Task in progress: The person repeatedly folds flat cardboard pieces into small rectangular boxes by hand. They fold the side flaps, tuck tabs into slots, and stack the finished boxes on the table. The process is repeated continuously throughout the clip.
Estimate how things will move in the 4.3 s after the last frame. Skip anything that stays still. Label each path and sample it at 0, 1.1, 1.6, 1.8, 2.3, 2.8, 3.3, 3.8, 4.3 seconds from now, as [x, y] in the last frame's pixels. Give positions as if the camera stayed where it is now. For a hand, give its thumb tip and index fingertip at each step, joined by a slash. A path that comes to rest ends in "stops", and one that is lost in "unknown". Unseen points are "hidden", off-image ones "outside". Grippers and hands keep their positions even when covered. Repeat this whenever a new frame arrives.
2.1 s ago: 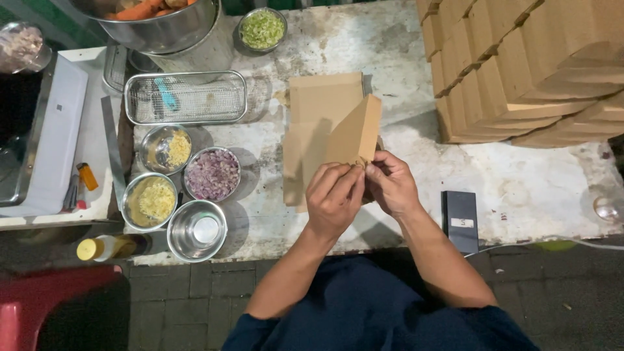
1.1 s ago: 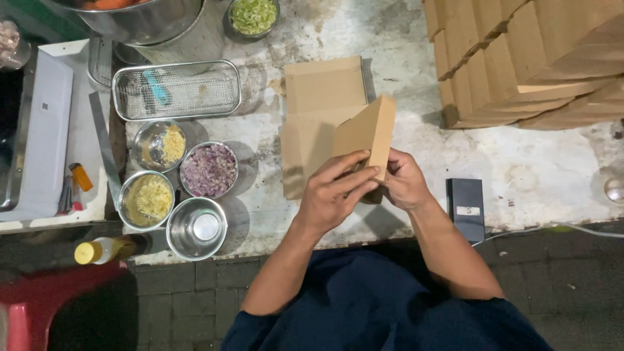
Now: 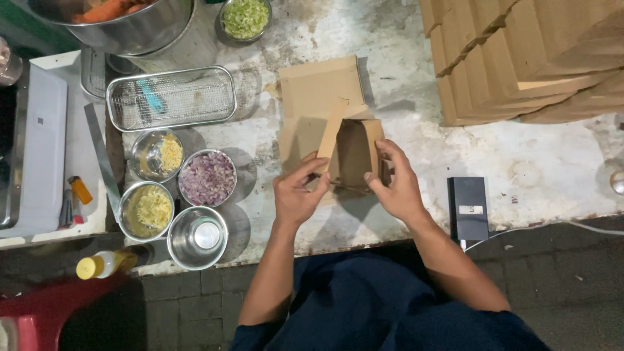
brown cardboard box: [351, 148] [371, 126] hidden outside hidden hidden hidden hidden hidden
brown foldable cardboard box blank: [317, 117] [317, 117] [317, 117] [317, 117] [317, 117] [331, 137] [319, 139] [316, 141] [325, 138]
left hand: [327, 175]/[323, 160] [360, 163]/[351, 147] outside outside outside [375, 198]/[373, 176] [369, 196]/[369, 181] [373, 194]/[374, 172] [378, 193]/[378, 179]
right hand: [366, 173]/[378, 142] [374, 199]/[394, 156] unknown

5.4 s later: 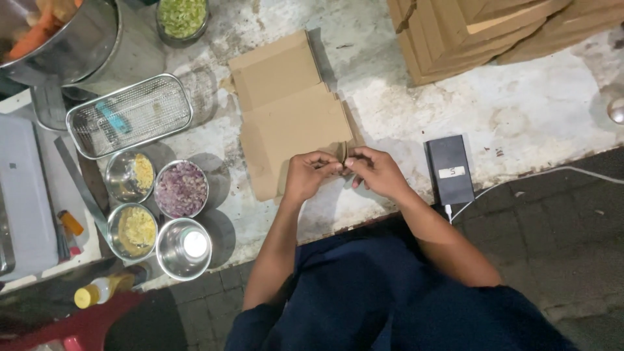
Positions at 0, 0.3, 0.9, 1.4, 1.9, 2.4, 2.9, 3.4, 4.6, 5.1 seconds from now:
brown foldable cardboard box blank: [290, 117] [282, 120] [219, 164] [231, 139] [244, 136] [271, 121] [278, 129] [277, 114] [274, 125] [294, 118]
left hand: [342, 166]/[339, 161] [331, 165]/[331, 160] [315, 205]/[316, 207] [315, 180]/[312, 180] [321, 173]/[321, 169] [332, 170]/[329, 156] [325, 165]/[323, 156] [291, 165]/[295, 177] [315, 176]/[303, 164] [313, 173]/[312, 168]
right hand: [349, 162]/[347, 155] [359, 168]/[353, 152] [330, 152]/[335, 145] [333, 161]/[344, 160] [331, 166]/[338, 158] [338, 167]/[337, 162] [345, 168]/[352, 163] [339, 166]/[337, 150] [321, 177]/[319, 171] [325, 173]/[320, 164]

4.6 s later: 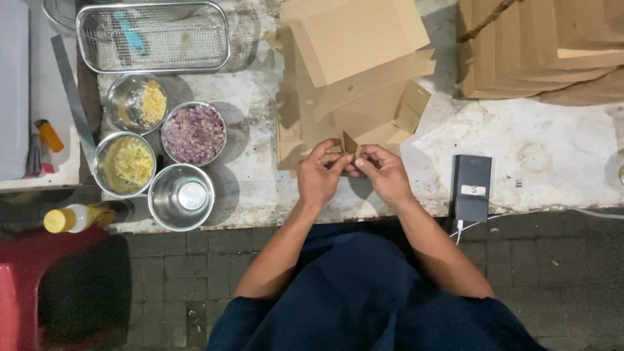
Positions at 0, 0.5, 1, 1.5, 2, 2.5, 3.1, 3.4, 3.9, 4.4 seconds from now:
brown foldable cardboard box blank: [363, 86] [376, 88] [320, 80] [364, 110] [346, 107] [328, 128] [324, 129] [324, 133] [375, 113] [397, 133]
left hand: [349, 157]/[340, 142] [347, 154]/[347, 148] [336, 155]/[329, 159] [314, 144]/[302, 141] [371, 116]/[374, 113] [370, 150]/[367, 145] [359, 148]/[361, 144] [363, 153]/[370, 148] [337, 142]/[313, 118] [379, 179]/[376, 169]
right hand: [353, 161]/[352, 154] [354, 158]/[351, 148] [354, 166]/[344, 145] [388, 136]/[419, 103] [378, 149]/[396, 143] [376, 141]/[376, 146] [369, 150]/[371, 136] [363, 150]/[364, 135] [411, 130]/[414, 121] [403, 143]/[411, 127]

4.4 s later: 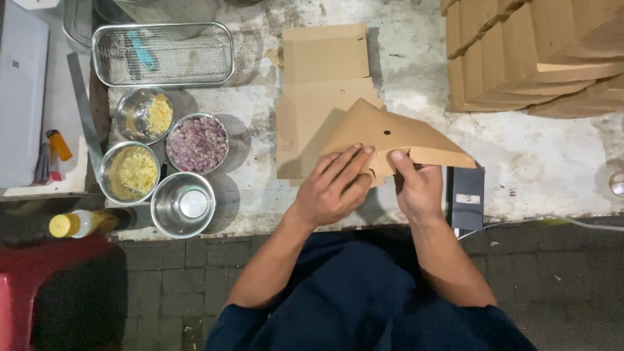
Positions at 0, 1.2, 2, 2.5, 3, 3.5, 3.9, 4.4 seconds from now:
brown foldable cardboard box blank: [390, 141] [396, 174] [368, 157] [357, 158] [324, 140] [326, 144] stops
left hand: [373, 184]/[370, 175] [373, 165]/[376, 166] [326, 158]/[323, 129] [330, 143]/[327, 138] [379, 163]/[355, 151] [351, 159]/[350, 158] [366, 167]/[365, 165] [363, 169]/[365, 162]
right hand: [397, 151]/[405, 136] [378, 160]/[380, 163] [419, 155]/[414, 125] [390, 157]/[394, 150] [377, 163]/[378, 146] [374, 161]/[377, 159] [373, 164]/[377, 160] [369, 169]/[372, 161]

